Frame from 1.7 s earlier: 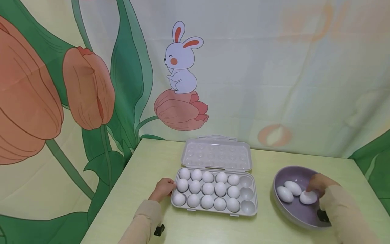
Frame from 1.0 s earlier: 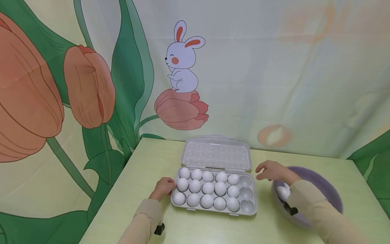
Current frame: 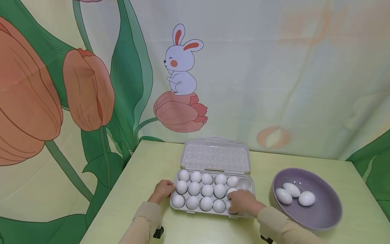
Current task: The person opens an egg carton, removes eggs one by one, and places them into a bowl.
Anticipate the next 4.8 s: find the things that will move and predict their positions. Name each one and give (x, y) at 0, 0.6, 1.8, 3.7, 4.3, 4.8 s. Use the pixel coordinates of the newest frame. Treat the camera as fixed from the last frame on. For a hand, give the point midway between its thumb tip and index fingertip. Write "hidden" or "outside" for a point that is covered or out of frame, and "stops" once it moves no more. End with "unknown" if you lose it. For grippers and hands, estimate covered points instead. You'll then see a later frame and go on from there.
white egg: (230, 206) (229, 205) (242, 186) (303, 178) (302, 179) (300, 180)
right hand: (224, 197) (223, 198) (231, 177) (285, 171) stops

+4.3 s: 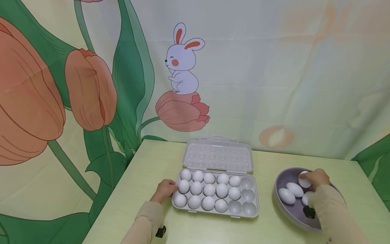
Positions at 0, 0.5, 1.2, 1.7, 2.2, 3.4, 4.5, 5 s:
white egg: (235, 193) (235, 193) (235, 193) (235, 193) (235, 193) (233, 193) (235, 186) (254, 176)
right hand: (288, 172) (289, 172) (290, 174) (290, 174) (286, 169) (224, 186) (226, 179) (240, 169)

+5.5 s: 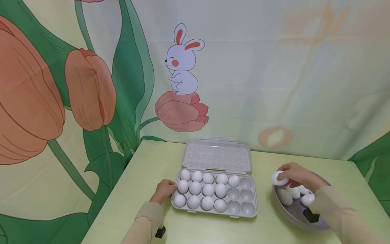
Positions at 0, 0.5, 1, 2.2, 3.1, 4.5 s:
white egg: (280, 178) (296, 193) (298, 206) (296, 211) stops
right hand: (263, 170) (278, 184) (282, 195) (280, 200) (281, 199) (224, 173)

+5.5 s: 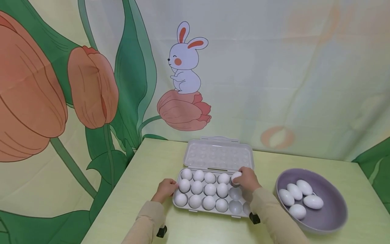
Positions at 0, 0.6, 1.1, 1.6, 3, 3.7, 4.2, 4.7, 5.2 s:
white egg: (237, 178) (250, 165) (273, 160) (292, 175) (314, 214) (316, 219) (316, 220) (312, 219) (308, 219)
right hand: (228, 172) (237, 158) (256, 155) (274, 168) (293, 198) (294, 205) (294, 205) unknown

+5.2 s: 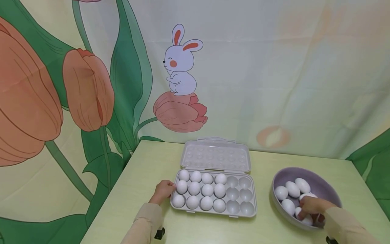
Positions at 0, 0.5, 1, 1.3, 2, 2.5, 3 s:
white egg: (219, 205) (219, 205) (219, 205) (219, 205) (216, 204) (217, 203) (228, 193)
right hand: (283, 204) (275, 185) (230, 182) (215, 190) (209, 197) (210, 196) (219, 184)

